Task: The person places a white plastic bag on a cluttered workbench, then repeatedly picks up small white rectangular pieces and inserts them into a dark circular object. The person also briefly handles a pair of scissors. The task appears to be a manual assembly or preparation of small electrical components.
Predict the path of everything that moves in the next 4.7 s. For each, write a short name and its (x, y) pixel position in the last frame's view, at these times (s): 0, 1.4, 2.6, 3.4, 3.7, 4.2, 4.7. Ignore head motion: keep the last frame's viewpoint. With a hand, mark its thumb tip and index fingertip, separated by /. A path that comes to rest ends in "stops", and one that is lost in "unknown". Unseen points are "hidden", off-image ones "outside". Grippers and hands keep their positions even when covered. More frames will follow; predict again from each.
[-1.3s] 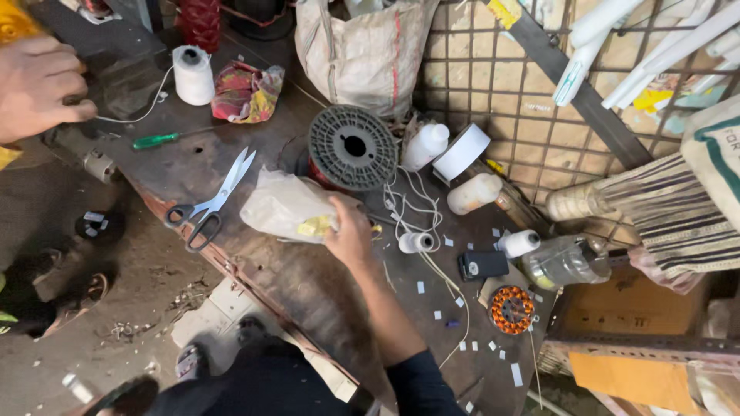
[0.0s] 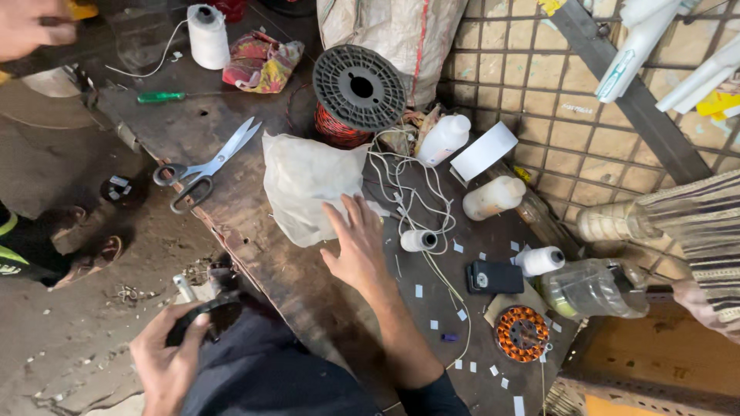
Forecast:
white plastic bag: (312, 187) (312, 187) (312, 187) (312, 187) (327, 175) (326, 159) (323, 154)
dark round stator core with shaft: (203, 318) hidden hidden (274, 228) (279, 226) stops
left hand: (204, 318)/(198, 308) (189, 349)/(181, 340) (204, 329)/(184, 309) (269, 235)/(262, 214) (274, 230)/(267, 207) stops
right hand: (327, 248)/(332, 209) (256, 239)/(254, 217) (259, 239)/(260, 218) (330, 263)/(332, 232) (330, 232)/(327, 212) (340, 190)/(350, 168) (313, 178)/(331, 139)

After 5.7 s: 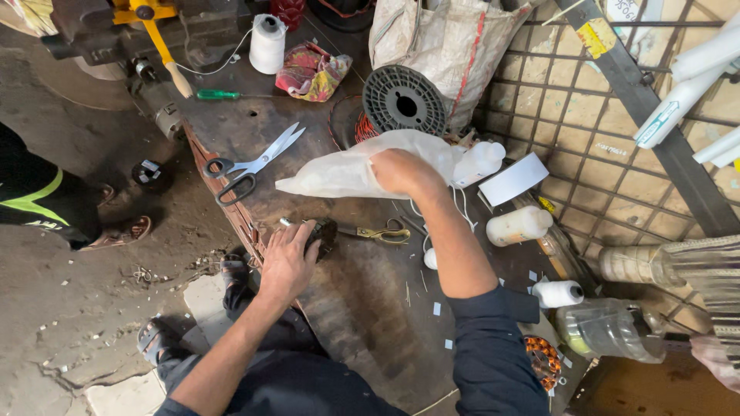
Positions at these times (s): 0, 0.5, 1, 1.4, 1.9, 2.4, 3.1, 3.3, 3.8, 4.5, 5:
white plastic bag: (370, 168) (440, 64) (445, 36) (432, 104) stops
bunch of small white paper pieces: hidden outside outside (554, 81) (373, 262) stops
right hand: (379, 169)/(381, 172) (512, 27)/(502, 20) outside (564, 77)/(574, 56) (364, 274)/(367, 248) (393, 271)/(393, 259) (392, 263)/(391, 256) (390, 263)/(389, 259) (386, 261)/(387, 255) (384, 262)/(388, 251) (378, 261)/(379, 252)

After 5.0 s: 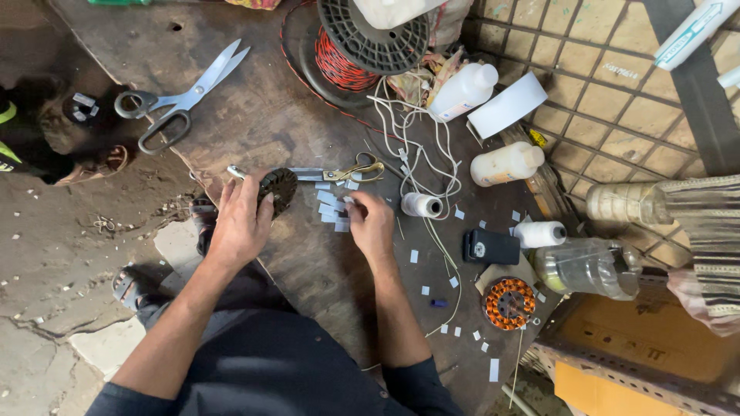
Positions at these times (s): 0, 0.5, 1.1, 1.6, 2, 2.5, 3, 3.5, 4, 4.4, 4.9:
dark round stator core with shaft: (276, 191) (269, 195) (265, 201) stops
small white paper piece: (348, 201) (295, 198) (283, 193) (274, 194) (272, 193) (273, 195) hidden hidden hidden hidden hidden
small white paper piece: hidden hidden hidden hidden hidden hidden hidden hidden hidden (296, 207) (279, 189)
left hand: (269, 199)/(265, 171) (262, 203)/(257, 177) (262, 199)/(263, 175) (254, 191)/(251, 163) (260, 192)/(254, 164) (260, 194)/(252, 162) (258, 203)/(252, 175) (270, 205)/(247, 179) (271, 199)/(250, 172) (268, 192)/(267, 181) (258, 199)/(268, 190)
right hand: (348, 205)/(348, 196) (294, 210)/(295, 196) (284, 196)/(285, 197) (278, 202)/(280, 204) (276, 194)/(279, 196) (275, 205)/(278, 196) (277, 199)/(290, 180) (319, 205)/(315, 191) (263, 279)/(258, 269) (298, 220)/(300, 207) (282, 197)/(282, 196)

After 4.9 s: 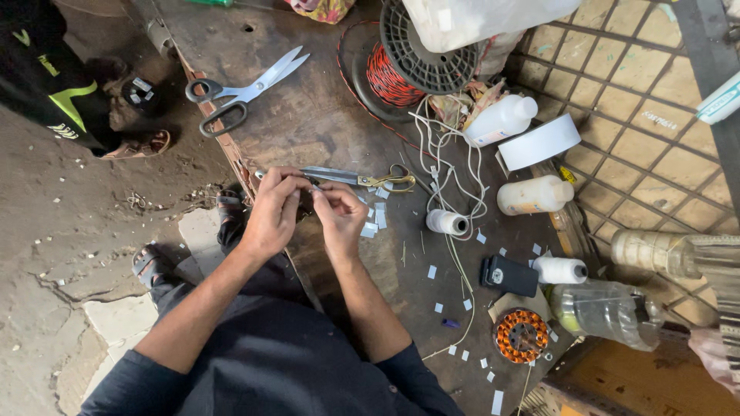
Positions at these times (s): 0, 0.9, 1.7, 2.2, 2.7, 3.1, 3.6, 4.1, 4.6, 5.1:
small white paper piece: hidden hidden hidden (357, 210) (350, 207) (318, 195) (310, 192) (304, 190) (303, 193) hidden
left hand: (296, 192)/(307, 185) (299, 185)/(298, 157) (307, 197)/(290, 163) (308, 195)/(289, 169) (310, 192)/(291, 164) (296, 191)/(297, 178) (296, 191)/(303, 175) (297, 193)/(290, 171) (297, 194)/(288, 171) (306, 203)/(283, 172)
right hand: (316, 194)/(317, 194) (313, 193)/(316, 191) (365, 212)/(370, 203) (355, 216)/(357, 203) (352, 207)/(354, 197) (319, 208)/(324, 197) (316, 198)/(316, 199) (302, 196)/(309, 196) (306, 198)/(312, 191) (346, 194)/(353, 186)

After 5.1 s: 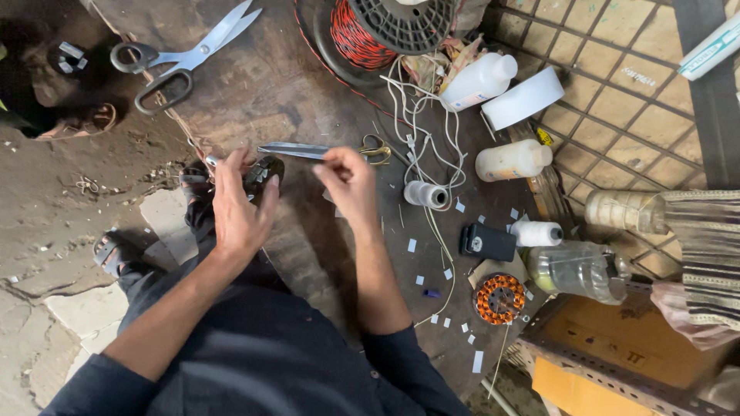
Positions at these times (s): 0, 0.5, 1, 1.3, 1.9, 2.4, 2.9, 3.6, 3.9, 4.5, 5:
white thread spool: (425, 194) (425, 194) (425, 194) (425, 194) (425, 194) (425, 194) (425, 194) (425, 194) (425, 194) (413, 241) (474, 227)
small white paper piece: hidden (404, 151) (387, 152) (376, 152) (353, 154) (280, 170) (274, 170) (272, 171) hidden hidden hidden
left hand: (272, 181)/(242, 149) (266, 175)/(242, 147) (266, 177)/(242, 149) (268, 175)/(245, 147) (256, 176)/(257, 163) (257, 178)/(269, 168) (256, 185)/(259, 154) (254, 187)/(255, 149) (258, 191)/(252, 147) (273, 178)/(256, 146) (272, 179)/(253, 144)
right hand: (316, 168)/(323, 159) (356, 196)/(361, 188) (405, 149)/(409, 137) (402, 150)/(409, 139) (356, 164)/(358, 157) (279, 179)/(279, 176) (278, 171)/(279, 173) (273, 178)/(276, 169) (283, 182)/(298, 162) (389, 248)/(427, 219) (463, 237)/(483, 225)

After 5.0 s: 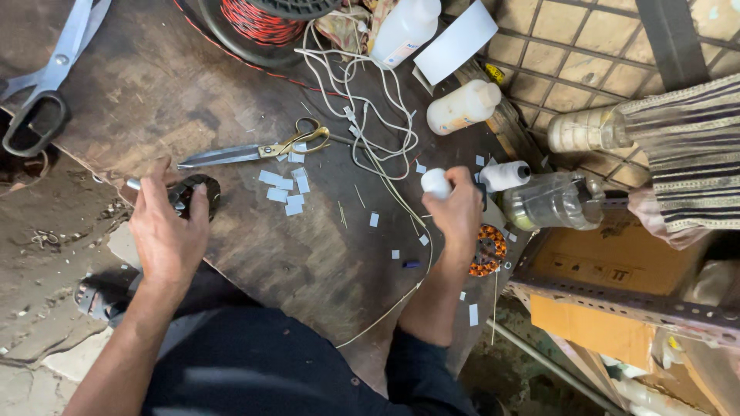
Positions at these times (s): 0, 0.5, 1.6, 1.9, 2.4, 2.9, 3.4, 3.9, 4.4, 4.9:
dark round stator core with shaft: (192, 198) (192, 197) (191, 193) (194, 195) (192, 197) (186, 195) (185, 196) (189, 194) (189, 191) (224, 208)
white thread spool: (437, 184) (436, 160) stops
small white paper piece: hidden hidden (298, 173) (235, 182) (204, 179) (195, 182) (189, 181) (194, 183) hidden hidden
left hand: (202, 191)/(165, 159) (199, 190)/(158, 159) (200, 184)/(170, 160) (184, 180)/(182, 170) (180, 195)/(187, 180) (185, 191)/(169, 167) (185, 187)/(168, 162) (185, 189)/(168, 162) (200, 189)/(154, 160) (231, 215)/(213, 197)
right hand: (430, 196)/(447, 179) (431, 162)/(446, 139) (297, 179)/(298, 169) (241, 195)/(240, 184) (209, 188)/(207, 187) (199, 186)/(205, 188) (194, 186)/(197, 184) (203, 188)/(203, 178) (211, 167)/(203, 151) (247, 198)/(241, 191)

